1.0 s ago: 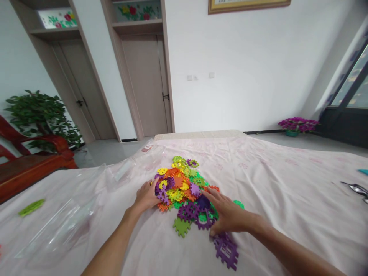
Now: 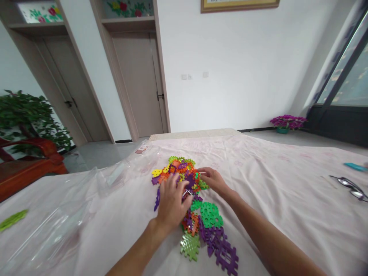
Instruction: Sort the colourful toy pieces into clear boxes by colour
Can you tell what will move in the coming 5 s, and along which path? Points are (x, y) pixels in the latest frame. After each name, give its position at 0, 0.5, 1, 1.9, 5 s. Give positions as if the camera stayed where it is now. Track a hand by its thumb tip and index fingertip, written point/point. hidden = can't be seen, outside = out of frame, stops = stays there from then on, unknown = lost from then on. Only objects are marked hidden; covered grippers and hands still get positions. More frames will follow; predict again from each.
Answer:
pile of colourful toy pieces: (189, 195) (180, 188) (176, 187) (177, 187) (171, 201)
left hand: (188, 196)/(187, 184) (200, 209)/(201, 204) (231, 263)/(233, 231) (168, 182)/(160, 170) (160, 177)/(156, 170)
right hand: (201, 176)/(196, 171) (204, 182)/(200, 182) (205, 175)/(201, 178) unknown

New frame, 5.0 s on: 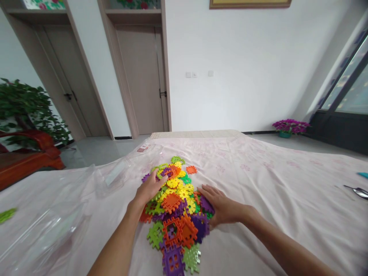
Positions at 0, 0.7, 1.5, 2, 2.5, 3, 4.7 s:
pile of colourful toy pieces: (175, 207) (178, 211) (166, 208) (177, 204) (177, 206) (178, 207) (173, 206)
left hand: (164, 179)/(159, 171) (178, 176)/(178, 173) (155, 185)/(157, 191) unknown
right hand: (209, 228)/(198, 189) (183, 186)/(182, 173) (178, 252)/(167, 210) (187, 166)/(188, 160) unknown

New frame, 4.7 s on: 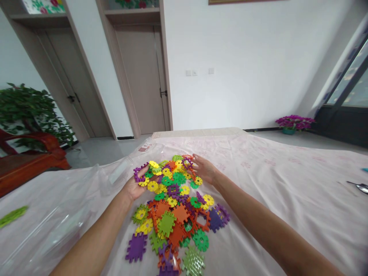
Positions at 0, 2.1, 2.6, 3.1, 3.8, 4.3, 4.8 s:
pile of colourful toy pieces: (174, 203) (172, 206) (169, 203) (169, 203) (179, 198) (176, 186) (178, 187)
left hand: (150, 167)/(153, 166) (175, 178)/(172, 166) (169, 180)/(164, 165) (148, 206)/(152, 202) outside/(173, 229) (187, 203)/(185, 187) (158, 177)/(157, 175)

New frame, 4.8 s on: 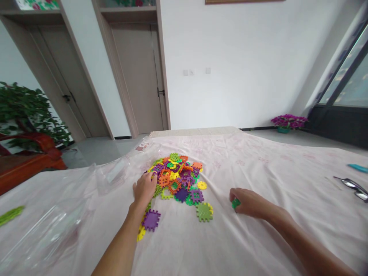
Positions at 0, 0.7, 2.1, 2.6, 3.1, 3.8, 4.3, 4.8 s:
pile of colourful toy pieces: (174, 184) (170, 184) (168, 196) (168, 196) (171, 197) (169, 194) (171, 181) (172, 186)
left hand: (155, 174)/(154, 173) (152, 175)/(153, 171) (143, 171)/(151, 170) (148, 179)/(148, 173) (167, 170)/(168, 165) (158, 237)/(159, 198) (160, 172)/(159, 167) (160, 175)/(159, 168)
right hand: (244, 208)/(234, 203) (184, 173)/(184, 170) (163, 179)/(159, 163) (195, 213)/(187, 182) unknown

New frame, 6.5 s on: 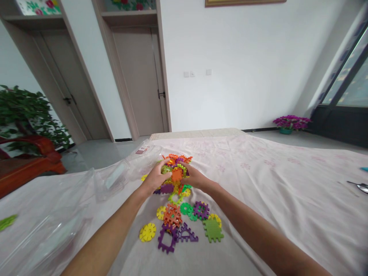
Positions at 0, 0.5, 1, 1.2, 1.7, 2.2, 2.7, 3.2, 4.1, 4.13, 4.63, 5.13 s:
pile of colourful toy pieces: (175, 184) (173, 189) (173, 181) (174, 181) (166, 195) (159, 199) (153, 198) (151, 204) (151, 203) (151, 203) (150, 203) (151, 200)
left hand: (172, 173)/(171, 160) (166, 255)/(170, 210) (157, 183)/(154, 175) (152, 181)/(150, 176) (143, 179)/(148, 176) (218, 224)/(211, 200) (178, 220)/(183, 207) (184, 172)/(181, 172) (175, 173)/(174, 165) (174, 174)/(174, 166) (185, 164)/(177, 164) (183, 165)/(178, 159)
right hand: (183, 183)/(178, 166) (211, 242)/(193, 201) (189, 177)/(183, 171) (190, 167)/(188, 163) (171, 186)/(171, 179) (209, 176)/(208, 170) (212, 185)/(210, 179) stops

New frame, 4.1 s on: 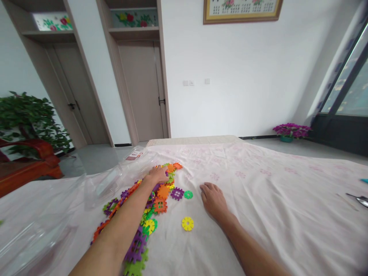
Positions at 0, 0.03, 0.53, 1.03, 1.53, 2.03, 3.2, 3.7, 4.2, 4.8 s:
pile of colourful toy pieces: (141, 211) (141, 211) (140, 211) (141, 207) (143, 213) (141, 227) (126, 239) (124, 232) (127, 232) (134, 234)
left hand: (167, 180)/(167, 171) (166, 181)/(166, 173) (178, 171)/(170, 170) (176, 172)/(172, 166) (173, 190)/(170, 179) (154, 211)/(157, 199) (157, 209)/(158, 206) outside/(161, 256) (145, 265)/(168, 250) (141, 257)/(148, 206)

